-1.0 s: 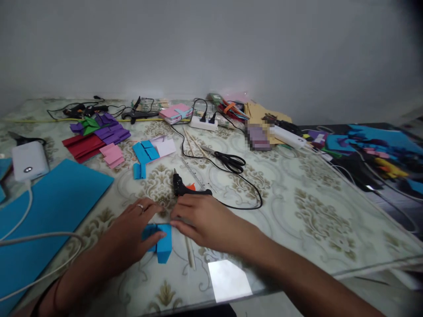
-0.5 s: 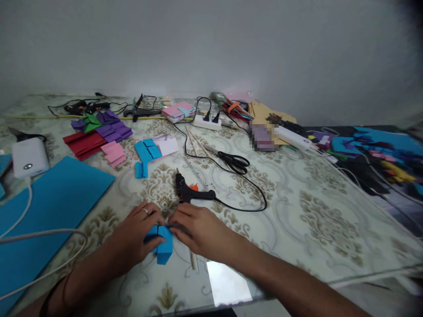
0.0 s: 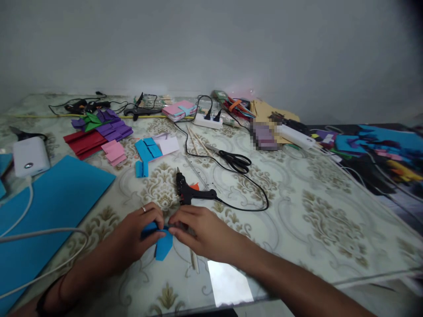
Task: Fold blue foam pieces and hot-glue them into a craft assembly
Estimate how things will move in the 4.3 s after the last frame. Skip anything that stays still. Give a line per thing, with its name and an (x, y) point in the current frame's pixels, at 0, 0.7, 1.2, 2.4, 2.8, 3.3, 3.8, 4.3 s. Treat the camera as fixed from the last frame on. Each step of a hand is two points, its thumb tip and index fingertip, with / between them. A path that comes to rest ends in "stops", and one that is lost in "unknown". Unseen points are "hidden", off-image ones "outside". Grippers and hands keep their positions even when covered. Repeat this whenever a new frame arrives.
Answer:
folded blue craft piece: (162, 240) (166, 242) (166, 245) (167, 246) (167, 244) (168, 243) (167, 249) (166, 254)
left hand: (162, 230)/(160, 232) (164, 228)/(165, 235) (164, 230)/(164, 239) (167, 232)/(158, 246) (166, 230)/(157, 248) (165, 230)/(152, 248) (167, 231)/(151, 247) (168, 238)/(151, 252)
right hand: (169, 231)/(171, 232) (170, 232)/(176, 239) (171, 232)/(180, 241) (172, 234)/(176, 236) (172, 237)/(183, 241) (171, 237)/(183, 241) (164, 244)/(184, 240) (165, 242)/(182, 245)

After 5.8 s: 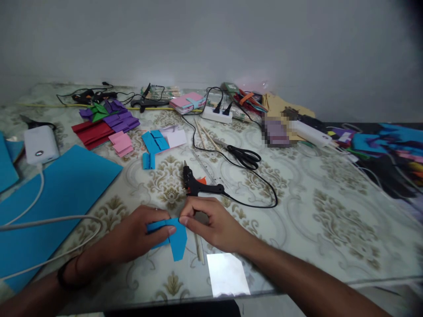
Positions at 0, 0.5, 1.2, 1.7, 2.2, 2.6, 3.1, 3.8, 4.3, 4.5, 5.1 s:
folded blue craft piece: (172, 236) (163, 202) (158, 199) (156, 191) (153, 191) stops
black hot glue gun with orange trigger: (196, 186) (196, 186) (194, 184) (228, 171) (202, 204) (196, 209) (197, 212) (197, 211) (199, 209) (200, 208) (202, 204)
left hand: (173, 225)/(153, 238) (165, 199)/(165, 213) (165, 203)/(158, 200) (158, 192)/(156, 199) unknown
right hand: (178, 219)/(186, 226) (205, 183)/(203, 181) (203, 191)/(196, 180) (213, 180)/(215, 186) (188, 210)/(207, 215) (185, 215)/(203, 222) (187, 216)/(201, 224) (188, 217)/(203, 223) (190, 213)/(206, 220) (191, 213)/(207, 220) (194, 208)/(208, 217)

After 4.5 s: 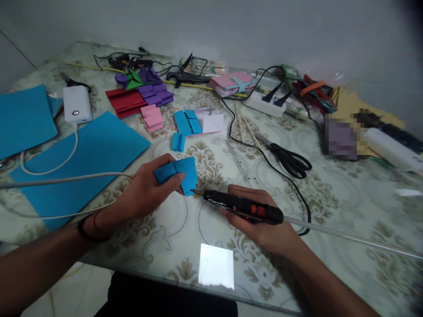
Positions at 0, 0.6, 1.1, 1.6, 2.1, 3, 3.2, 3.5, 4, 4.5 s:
folded blue craft piece: (180, 172) (179, 173) (183, 179) (185, 181) (182, 177) (185, 182) (185, 183) (185, 181) (182, 176) (180, 170)
black hot glue gun with orange trigger: (243, 206) (245, 201) (238, 205) (236, 208) (237, 211) (237, 211) (237, 210) (239, 209) (249, 204) (251, 203)
left hand: (184, 173)/(177, 179) (185, 174)/(178, 179) (185, 181)/(178, 183) (185, 182)/(181, 183) (182, 178)/(178, 180) (185, 183)/(181, 189) (186, 184)/(182, 190) (187, 183)/(182, 188) (188, 178)/(181, 183) (186, 172)/(180, 179)
right hand: (220, 206)/(241, 220) (225, 202)/(242, 216) (221, 207)/(238, 219) (219, 209)/(235, 221) (219, 210)/(237, 223) (219, 209)/(239, 223) (221, 209)/(240, 223) (219, 207)/(235, 220) (225, 202)/(236, 213) (226, 201)/(236, 210)

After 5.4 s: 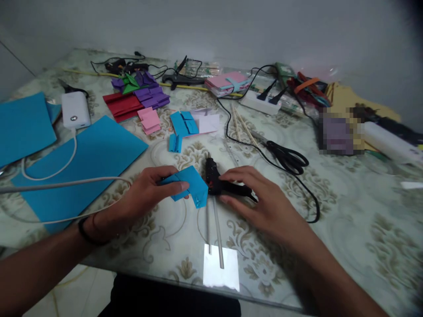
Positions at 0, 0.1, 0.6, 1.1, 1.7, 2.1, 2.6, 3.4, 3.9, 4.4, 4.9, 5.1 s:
folded blue craft piece: (190, 184) (195, 190) (201, 199) (203, 203) (199, 206) (196, 210) (196, 213) (196, 215) (196, 220) stops
left hand: (190, 185)/(184, 193) (195, 190)/(187, 199) (198, 197)/(186, 214) (201, 204)/(184, 220) (201, 209)/(192, 219) (200, 214)/(192, 224) (202, 212)/(185, 222) (202, 216)/(185, 224) (204, 217)/(182, 226) (203, 216)/(182, 225) (202, 212)/(190, 225) (202, 212)/(193, 225)
right hand: (220, 195)/(218, 183) (213, 205)/(212, 195) (204, 212)/(214, 216) (204, 209)/(214, 217) (204, 210)/(215, 221) (202, 215)/(216, 226) (205, 214)/(212, 225) (202, 213)/(211, 222) (206, 215)/(212, 228) (203, 215)/(212, 227) (201, 212)/(216, 224) (203, 212)/(218, 224)

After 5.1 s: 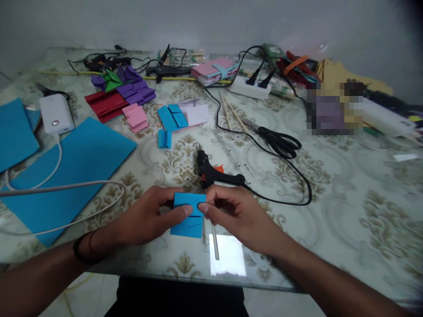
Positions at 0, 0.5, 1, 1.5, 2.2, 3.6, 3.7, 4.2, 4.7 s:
left hand: (194, 208)/(186, 221) (195, 210)/(190, 221) (194, 206)/(191, 222) (194, 205)/(186, 224) (193, 205)/(181, 225) (193, 208)/(179, 228) (193, 207)/(178, 227) (191, 206)/(181, 226) (189, 202)/(167, 219)
right hand: (193, 207)/(210, 217) (191, 216)/(213, 225) (192, 218)/(208, 223) (194, 214)/(207, 221) (193, 209)/(211, 219) (202, 201)/(212, 215) (201, 199)/(210, 212) (203, 195)/(209, 209) (209, 187)/(208, 205)

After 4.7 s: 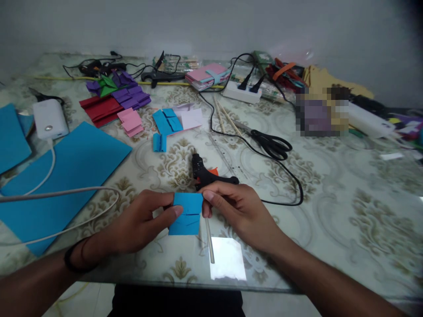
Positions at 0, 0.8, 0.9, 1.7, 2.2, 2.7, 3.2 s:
folded blue craft piece: (186, 214) (184, 211) (184, 211) (189, 222) (187, 216) (189, 206) (187, 204)
left hand: (183, 205)/(162, 224) (179, 201)/(156, 219) (180, 201)/(156, 219) (185, 209)/(168, 226) (183, 208)/(167, 227) (183, 202)/(172, 221) (179, 196)/(167, 219)
right hand: (202, 191)/(202, 208) (238, 153)/(233, 159) (231, 158)/(227, 161) (191, 217)/(211, 232) (192, 205)/(201, 220) (198, 196)/(212, 219) (198, 199)/(189, 179)

